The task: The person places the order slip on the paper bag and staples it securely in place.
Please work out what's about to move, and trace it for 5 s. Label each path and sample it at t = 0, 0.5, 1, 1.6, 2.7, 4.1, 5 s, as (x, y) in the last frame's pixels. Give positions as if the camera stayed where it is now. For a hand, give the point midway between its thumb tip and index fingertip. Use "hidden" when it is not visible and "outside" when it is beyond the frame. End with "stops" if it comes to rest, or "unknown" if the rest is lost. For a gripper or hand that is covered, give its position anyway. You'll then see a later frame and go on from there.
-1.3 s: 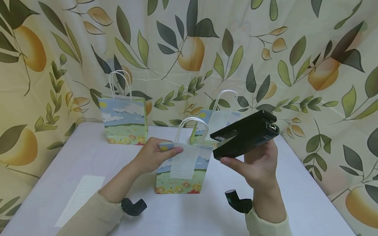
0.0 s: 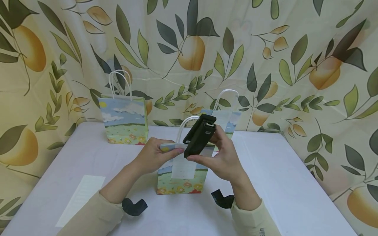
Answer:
left hand: (188, 155) (189, 152) (187, 152) (194, 149) stops

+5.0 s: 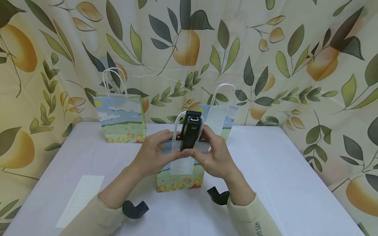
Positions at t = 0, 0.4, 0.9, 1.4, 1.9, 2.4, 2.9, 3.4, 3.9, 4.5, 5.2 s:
black stapler: (191, 130) (191, 132) (193, 134) (203, 128) (221, 122) (238, 109) (248, 103) (248, 104) (250, 109) (245, 120) (236, 135)
right hand: (193, 140) (193, 140) (196, 141) (204, 134) (219, 124) (234, 117) (246, 109) (255, 109) (258, 112) (256, 121) (246, 134)

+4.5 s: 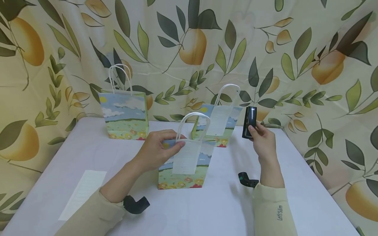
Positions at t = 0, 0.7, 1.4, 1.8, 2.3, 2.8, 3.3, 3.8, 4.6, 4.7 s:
black stapler: (250, 122) (240, 136) (241, 151) (241, 153) (242, 154) (246, 155) stops
white order slip: (186, 157) (186, 157) (186, 156) (186, 156) (186, 156) (187, 157) (187, 157) (186, 157) (184, 153) (183, 150)
left hand: (192, 144) (191, 143) (191, 143) (192, 142) (189, 135) (184, 137) (170, 154) (173, 170) (169, 168) (167, 164)
right hand: (259, 122) (248, 135) (250, 149) (250, 151) (253, 151) (255, 148) (233, 149) (210, 167) (204, 169) (202, 167)

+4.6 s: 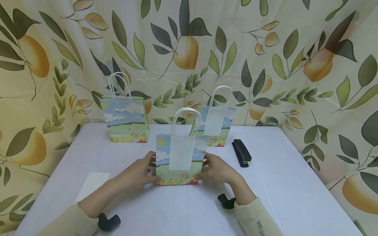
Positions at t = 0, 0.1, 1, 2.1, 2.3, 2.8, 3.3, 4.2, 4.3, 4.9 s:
landscape-print paper bag: (180, 160) (178, 158) (172, 136) (170, 125) stops
white order slip: (181, 153) (180, 150) (173, 129) (171, 118) stops
left hand: (168, 168) (166, 164) (160, 140) (164, 133) (164, 132) (163, 133) (160, 139) (127, 140) (124, 139) (117, 132)
right hand: (201, 168) (199, 166) (195, 142) (189, 136) (189, 136) (189, 136) (190, 142) (163, 145) (160, 145) (151, 142)

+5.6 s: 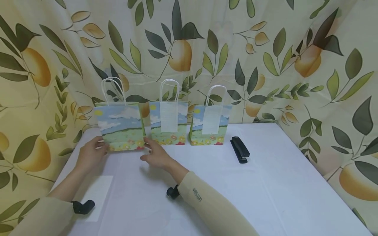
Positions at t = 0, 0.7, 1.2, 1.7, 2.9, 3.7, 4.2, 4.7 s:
landscape-print paper bag: (120, 128) (123, 138) (144, 142) (166, 146) (178, 158) stops
left hand: (114, 141) (117, 155) (135, 159) (155, 165) (165, 147) (181, 141) stops
right hand: (149, 146) (156, 153) (174, 155) (193, 159) (208, 150) (196, 139) stops

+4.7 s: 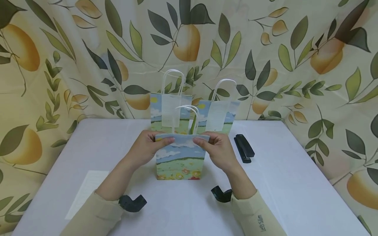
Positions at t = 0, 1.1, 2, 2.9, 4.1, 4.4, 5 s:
white order slip: (86, 192) (86, 192) (92, 195) (95, 191) (145, 166) (159, 161) (170, 154)
left hand: (182, 140) (143, 153) (107, 179) (105, 171) (145, 155) (157, 152) (168, 143)

